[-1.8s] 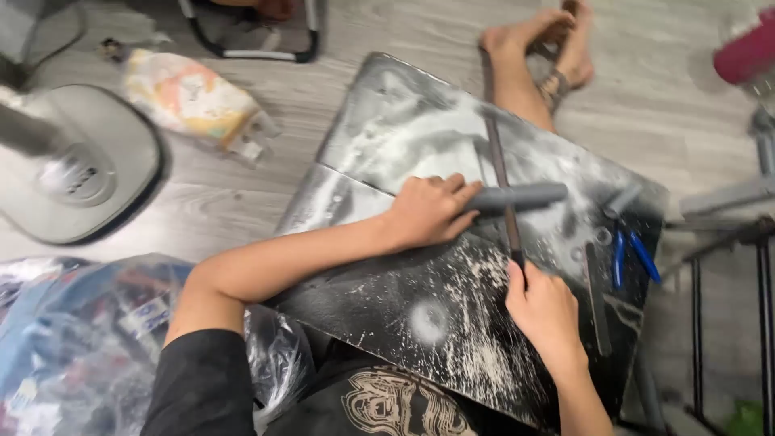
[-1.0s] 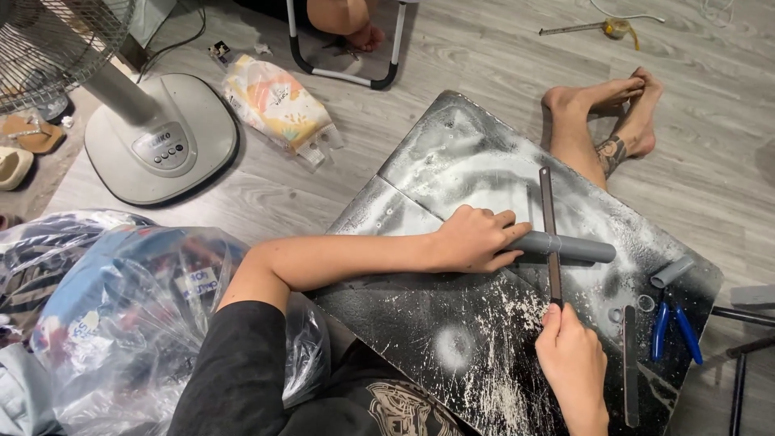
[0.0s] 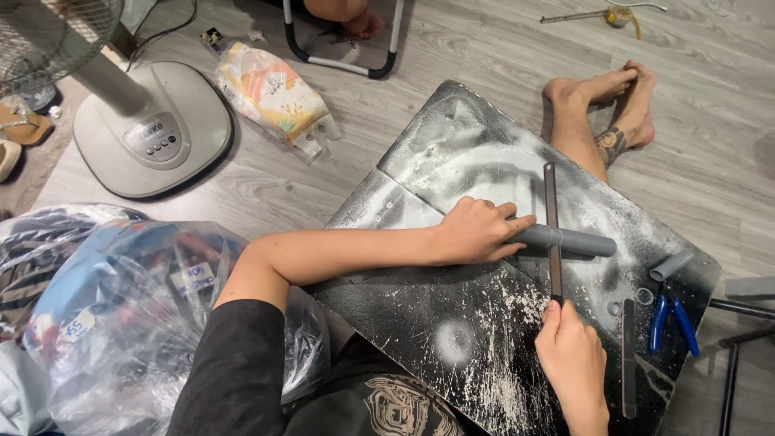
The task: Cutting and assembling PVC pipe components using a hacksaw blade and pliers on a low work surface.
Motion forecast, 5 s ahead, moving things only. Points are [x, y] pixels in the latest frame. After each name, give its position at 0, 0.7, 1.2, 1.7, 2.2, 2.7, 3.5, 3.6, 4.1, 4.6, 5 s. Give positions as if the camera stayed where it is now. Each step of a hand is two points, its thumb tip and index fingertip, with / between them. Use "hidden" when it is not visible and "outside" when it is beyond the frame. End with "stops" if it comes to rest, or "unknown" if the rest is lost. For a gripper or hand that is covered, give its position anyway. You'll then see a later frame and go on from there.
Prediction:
hacksaw blade with black handle: [555, 249] [570, 274] [568, 278] [565, 266] [560, 260] [557, 262] [636, 244] [605, 252] [560, 286] [552, 248] [555, 294]
left hand: [516, 243]/[529, 212] [524, 240]/[527, 213] [520, 249]/[525, 223] [521, 245]/[525, 219] [518, 246]/[520, 222] [519, 245]/[521, 222] [518, 249]/[525, 226] [519, 250]/[525, 225] [522, 247]/[520, 219] [519, 249]/[524, 226] [514, 246]/[518, 224]
right hand: [555, 307]/[548, 329] [579, 338]/[569, 369] [577, 345]/[568, 377] [571, 330]/[566, 361] [563, 324]/[557, 350] [559, 327]/[556, 353] [631, 326]/[612, 346] [591, 327]/[591, 338] [566, 365]/[567, 378] [553, 314]/[554, 326] [563, 370]/[573, 378]

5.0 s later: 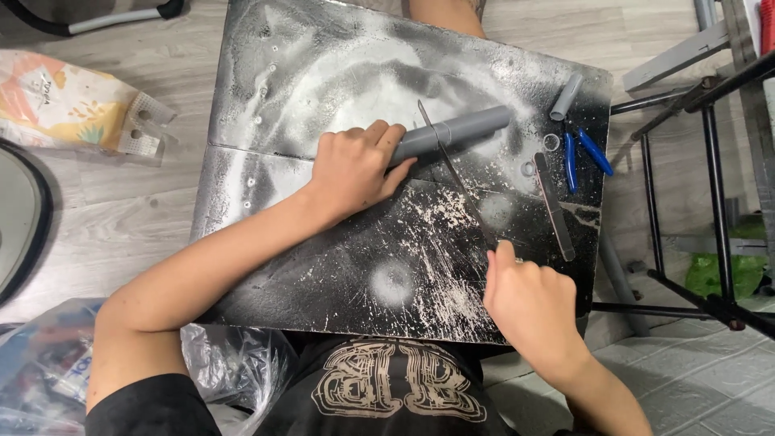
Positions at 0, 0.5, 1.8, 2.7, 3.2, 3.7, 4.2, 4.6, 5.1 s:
hacksaw blade with black handle: [463, 187] [458, 182] [421, 116] [453, 178] [442, 161] [424, 124] [420, 115] [419, 115] [438, 147]
right hand: [495, 257]/[509, 256] [491, 252]/[503, 255] [449, 188]/[457, 196] [487, 249]/[500, 254] [473, 229]/[482, 240] [452, 188]/[462, 188] [448, 178]/[456, 186] [447, 179]/[456, 186] [473, 219]/[480, 222]

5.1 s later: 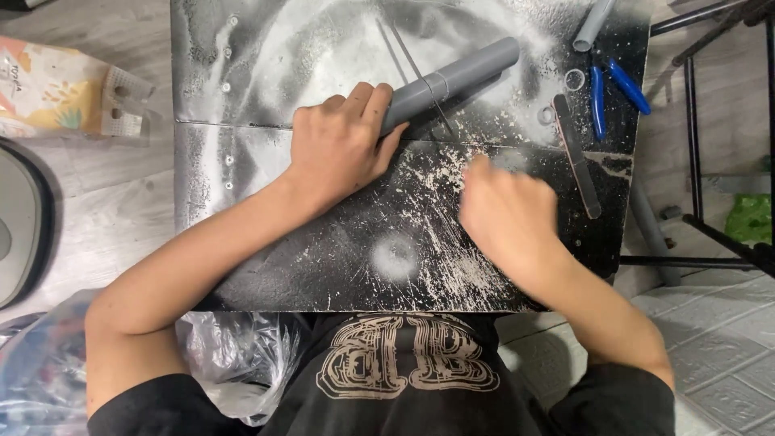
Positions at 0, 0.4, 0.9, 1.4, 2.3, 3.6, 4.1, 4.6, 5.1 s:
gray PVC pipe with fitting: [414, 98] [408, 99] [410, 100] [408, 96] [399, 90] [404, 89] [406, 107] [411, 114] [411, 112]
hacksaw blade with black handle: [432, 97] [447, 133] [434, 108] [403, 63] [494, 82] [526, 84] [447, 103] [455, 124] [437, 111]
left hand: [398, 122]/[382, 94] [391, 112]/[371, 90] [396, 123]/[378, 96] [392, 124]/[374, 94] [386, 109]/[371, 78] [387, 113]/[371, 88] [392, 128]/[382, 97] [394, 136]/[379, 103] [394, 133]/[379, 102]
right hand: [476, 178]/[485, 180] [494, 212]/[510, 225] [473, 188]/[486, 194] [444, 135]/[455, 137] [509, 164]/[518, 169] [513, 164]/[494, 169] [469, 187]/[458, 188] [480, 206]/[469, 222] [462, 189]/[460, 200]

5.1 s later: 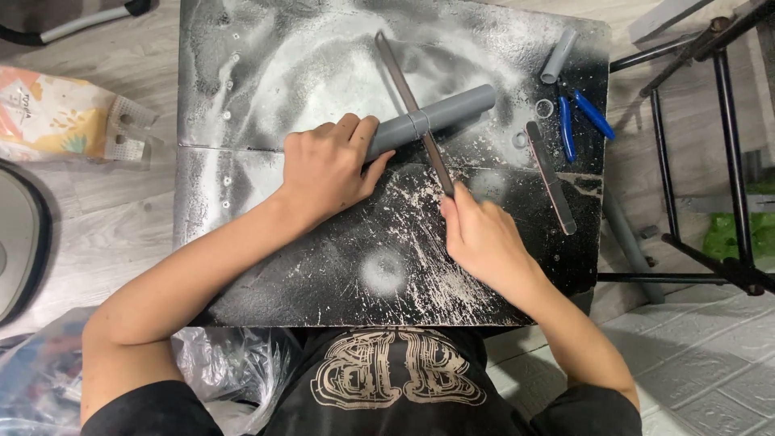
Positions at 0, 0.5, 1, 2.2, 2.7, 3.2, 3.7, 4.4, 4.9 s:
gray PVC pipe with fitting: [398, 132] [390, 124] [391, 126] [378, 95] [388, 83] [408, 110] [423, 177] [420, 193] [419, 194]
hacksaw blade with black handle: [423, 131] [417, 121] [404, 102] [461, 163] [486, 108] [463, 122] stops
left hand: [383, 151]/[369, 123] [379, 144]/[360, 119] [382, 146]/[363, 122] [362, 116]/[336, 97] [356, 108]/[357, 109] [370, 130]/[366, 117] [393, 178]/[393, 150] [408, 203]/[381, 174] [405, 203]/[380, 178]
right hand: [448, 202]/[447, 213] [452, 187]/[451, 202] [445, 170]/[448, 193] [511, 235]/[518, 254] [502, 169]/[496, 196] [509, 164]/[504, 169] [458, 180]/[476, 163] [437, 206]/[477, 192] [434, 209]/[472, 195]

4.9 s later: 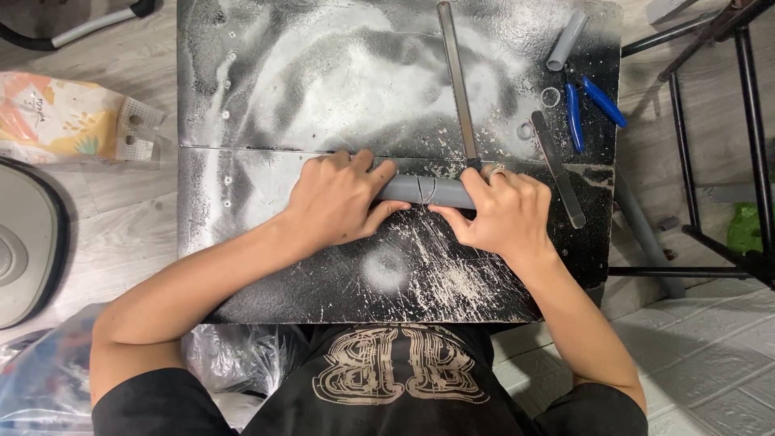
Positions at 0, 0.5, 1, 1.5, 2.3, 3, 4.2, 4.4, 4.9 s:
gray PVC pipe with fitting: [418, 189] [419, 184] [429, 170] [434, 164] [414, 204] [418, 190] [423, 192] [422, 196] [421, 182]
left hand: [404, 199]/[378, 174] [402, 195]/[379, 167] [388, 187]/[397, 132] [381, 173]/[401, 120] [367, 186]/[377, 183] [390, 198]/[388, 165] [398, 171]/[392, 173] [397, 173]/[390, 175] [394, 165]/[392, 157]
right hand: [434, 204]/[474, 189] [432, 200]/[470, 184] [444, 190]/[482, 178] [447, 183]/[487, 171] [458, 178]/[467, 198] [444, 190]/[469, 175] [460, 172]/[475, 186] [470, 169]/[480, 193] [470, 168]/[470, 172]

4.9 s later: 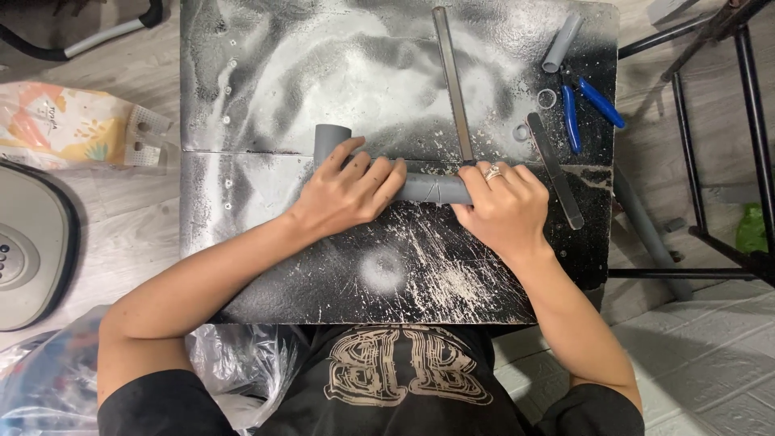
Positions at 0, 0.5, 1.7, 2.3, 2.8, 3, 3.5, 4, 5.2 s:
gray PVC pipe with fitting: [420, 187] [416, 171] [383, 106] [365, 91] [327, 65] [326, 61] [327, 62] [330, 64] [368, 91]
hacksaw blade with black handle: [459, 114] [459, 114] [459, 114] [458, 114] [459, 117] [459, 117] [459, 117] [468, 111] [409, 118]
left hand: [393, 170]/[392, 162] [397, 156]/[389, 145] [372, 117]/[349, 89] [339, 107]/[334, 62] [313, 93]/[291, 53] [311, 91]/[289, 50] [311, 91]/[289, 53] [305, 97]/[295, 48] [350, 110]/[338, 93]
right hand: [469, 172]/[468, 176] [456, 172]/[456, 151] [462, 171]/[482, 171] [470, 169]/[488, 165] [508, 163]/[514, 144] [512, 154]/[524, 188] [489, 158]/[506, 189] [495, 171]/[507, 174] [454, 185]/[455, 180]

